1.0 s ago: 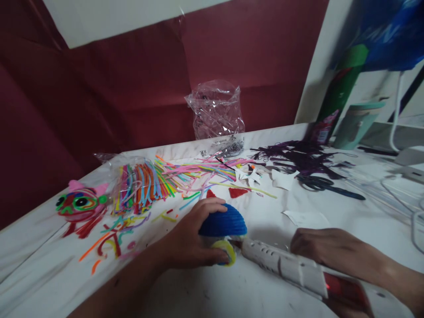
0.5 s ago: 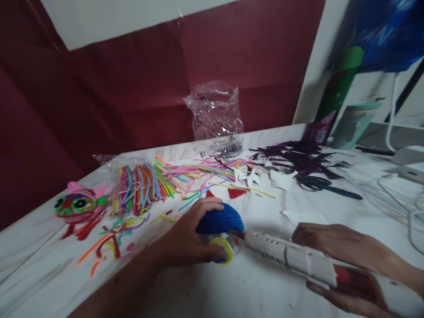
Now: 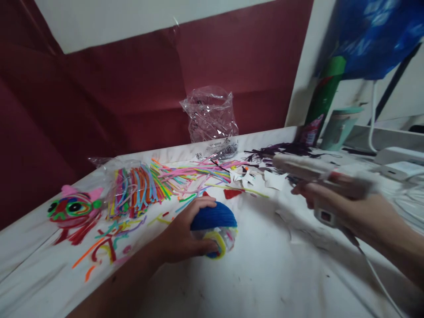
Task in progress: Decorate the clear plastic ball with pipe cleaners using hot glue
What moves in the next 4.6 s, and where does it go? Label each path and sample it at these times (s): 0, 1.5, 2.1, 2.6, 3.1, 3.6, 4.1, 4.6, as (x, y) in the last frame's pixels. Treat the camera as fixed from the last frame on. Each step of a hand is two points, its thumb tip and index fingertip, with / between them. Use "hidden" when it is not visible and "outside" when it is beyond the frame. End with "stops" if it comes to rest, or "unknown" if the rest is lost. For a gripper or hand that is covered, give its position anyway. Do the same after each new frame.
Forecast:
white hot glue gun: (325, 179) (304, 205) (287, 204) (302, 218) stops
left hand: (221, 251)/(216, 208) (216, 242)/(214, 205) (216, 249)/(215, 208) (218, 248)/(215, 208) (220, 248)/(216, 209) (220, 249)/(217, 209) (217, 237)/(216, 210) (215, 232)/(216, 209)
right hand: (299, 186)/(307, 197) (321, 166)/(326, 182) (277, 198)/(275, 194) (237, 268)/(220, 261) (235, 261)/(218, 243) stops

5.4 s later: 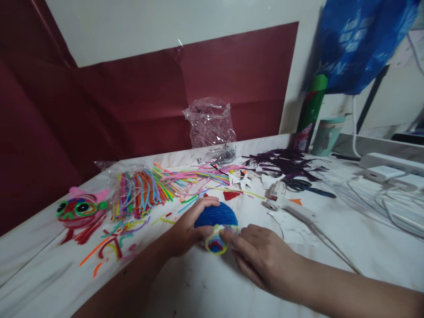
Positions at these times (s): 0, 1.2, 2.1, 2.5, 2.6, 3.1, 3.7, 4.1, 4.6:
right hand: (236, 252)/(222, 237) (235, 252)/(220, 234) (237, 246)/(221, 229) (236, 246)/(222, 229) (237, 247)/(222, 230) (251, 208)/(257, 219) (251, 206)/(255, 219) (247, 212)/(250, 225) (241, 231)/(236, 237)

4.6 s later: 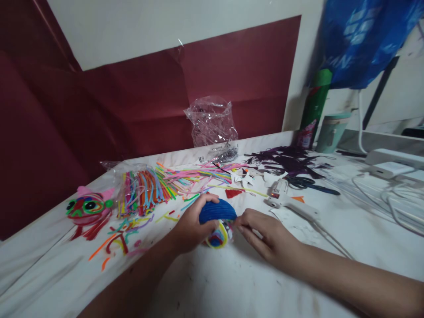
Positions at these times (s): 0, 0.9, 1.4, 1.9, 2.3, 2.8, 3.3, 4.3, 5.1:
left hand: (220, 223)/(219, 204) (219, 216)/(219, 202) (227, 232)/(221, 202) (226, 228)/(220, 202) (224, 226)/(218, 201) (222, 218)/(213, 198) (219, 211)/(208, 196) (216, 209)/(209, 201) (217, 210)/(210, 201)
right hand: (241, 227)/(236, 233) (240, 238)/(227, 235) (241, 234)/(224, 225) (243, 222)/(239, 221) (244, 209)/(251, 223) (241, 225)/(234, 223) (229, 247)/(224, 205) (229, 241)/(225, 206) (229, 241)/(224, 206)

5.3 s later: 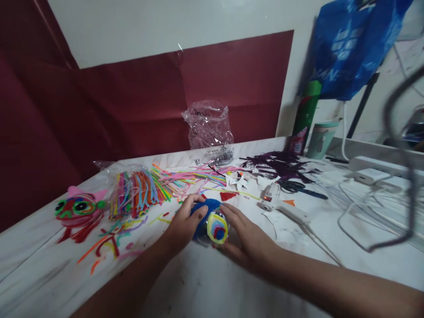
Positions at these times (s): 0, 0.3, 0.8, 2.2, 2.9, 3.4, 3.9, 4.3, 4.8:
clear plastic ball decorated with blue pipe cleaners and eyes: (211, 223) (211, 223) (212, 222) (207, 208) (214, 217) (214, 220) (212, 222) (213, 221) (216, 215)
left hand: (206, 207)/(204, 204) (211, 213)/(204, 205) (203, 199)/(206, 203) (212, 216)/(194, 191) (206, 210)/(202, 198) (210, 215)/(204, 201) (208, 212)/(204, 204) (205, 207)/(205, 201) (219, 228)/(206, 198)
right hand: (222, 243)/(218, 209) (223, 243)/(218, 210) (224, 241)/(219, 208) (228, 217)/(230, 195) (226, 235)/(223, 203) (226, 238)/(220, 206) (226, 238)/(220, 207) (226, 238)/(220, 205) (228, 225)/(224, 197)

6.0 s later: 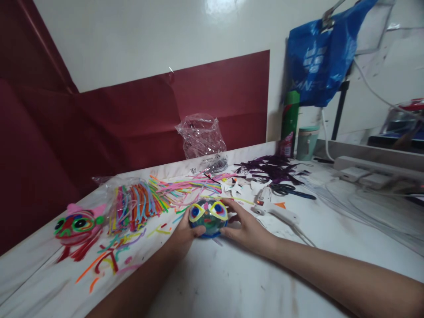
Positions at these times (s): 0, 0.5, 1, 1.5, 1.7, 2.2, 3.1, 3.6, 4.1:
left hand: (206, 229)/(201, 202) (200, 222)/(204, 201) (200, 223)/(204, 201) (199, 220)/(195, 202) (210, 230)/(196, 205) (195, 218)/(201, 208) (191, 215)/(198, 216) (192, 219)/(193, 226) (198, 221)/(195, 227)
right hand: (221, 230)/(219, 203) (225, 216)/(224, 205) (225, 210)/(230, 212) (229, 203)/(235, 216) (221, 224)/(223, 207) (220, 240)/(219, 204) stops

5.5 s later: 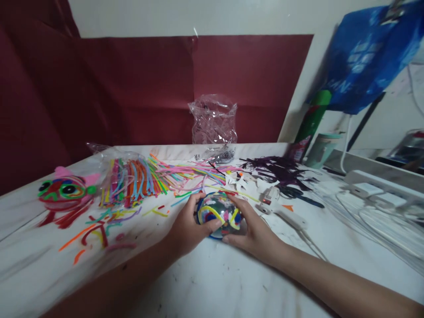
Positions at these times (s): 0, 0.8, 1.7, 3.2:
clear plastic ball decorated with blue pipe cleaners and eyes: (220, 216) (217, 216) (207, 203) (195, 192)
left hand: (218, 221)/(206, 198) (219, 219)/(206, 197) (210, 211)/(197, 189) (192, 192)/(184, 184)
right hand: (223, 235)/(227, 197) (221, 239)/(223, 199) (243, 194)/(247, 209) (213, 229)/(220, 230)

